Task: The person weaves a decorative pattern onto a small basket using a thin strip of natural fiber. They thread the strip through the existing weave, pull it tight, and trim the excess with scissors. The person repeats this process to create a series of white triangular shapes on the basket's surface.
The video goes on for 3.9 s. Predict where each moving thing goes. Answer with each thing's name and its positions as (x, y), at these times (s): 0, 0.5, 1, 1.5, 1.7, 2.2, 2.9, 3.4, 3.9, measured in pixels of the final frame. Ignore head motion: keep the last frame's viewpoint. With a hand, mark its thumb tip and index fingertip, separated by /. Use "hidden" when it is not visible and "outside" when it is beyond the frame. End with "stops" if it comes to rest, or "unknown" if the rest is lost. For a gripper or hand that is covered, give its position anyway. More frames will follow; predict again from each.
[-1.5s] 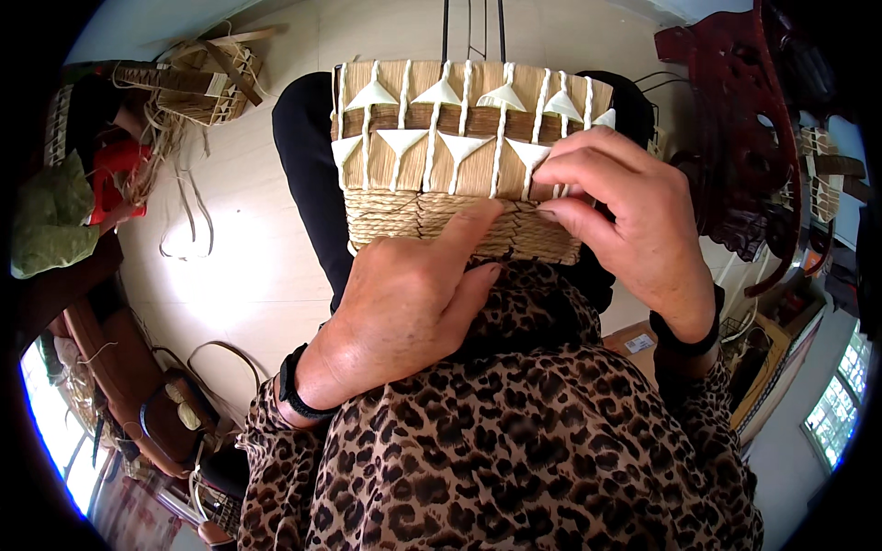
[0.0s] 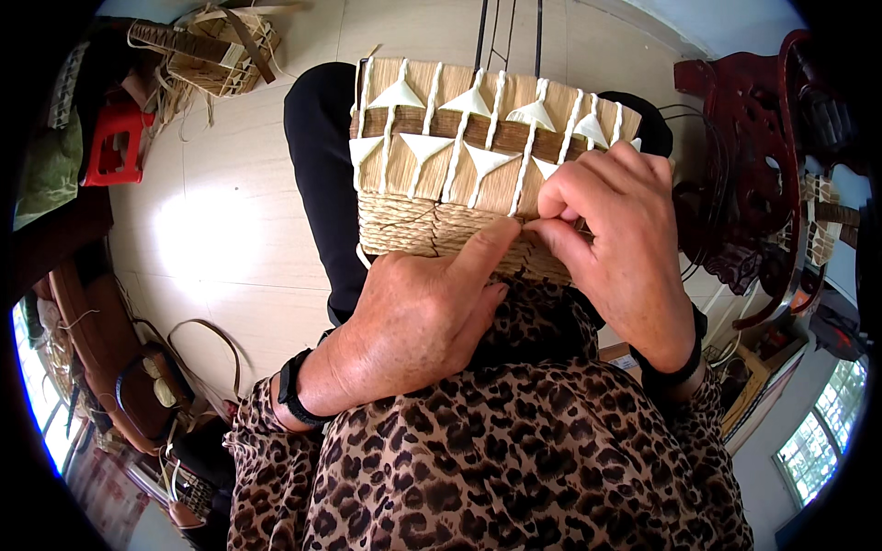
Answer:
woven basket with white triangles: (485, 165) (494, 181) (502, 182) (474, 222) (476, 230) (482, 224) (477, 216) (481, 188) (515, 163)
thin dark binding strand: (413, 218) (415, 229) (409, 239) (380, 298) (382, 304) (383, 298) (382, 282) hidden hidden
left hand: (495, 283)/(520, 208) (499, 261)/(506, 226) (526, 243)/(507, 248) (524, 289)/(502, 297) (519, 296)/(500, 302) (525, 288)/(508, 296) (515, 294)/(528, 278) (490, 288)/(498, 248) (504, 249)/(386, 117)
right hand: (547, 213)/(566, 205) (685, 108)/(685, 109) (548, 102)/(532, 83) (502, 126)/(484, 118) (496, 134)/(479, 126) (503, 129)/(492, 129) (526, 123)/(510, 113) (530, 131)/(510, 114) (539, 177)/(509, 170)

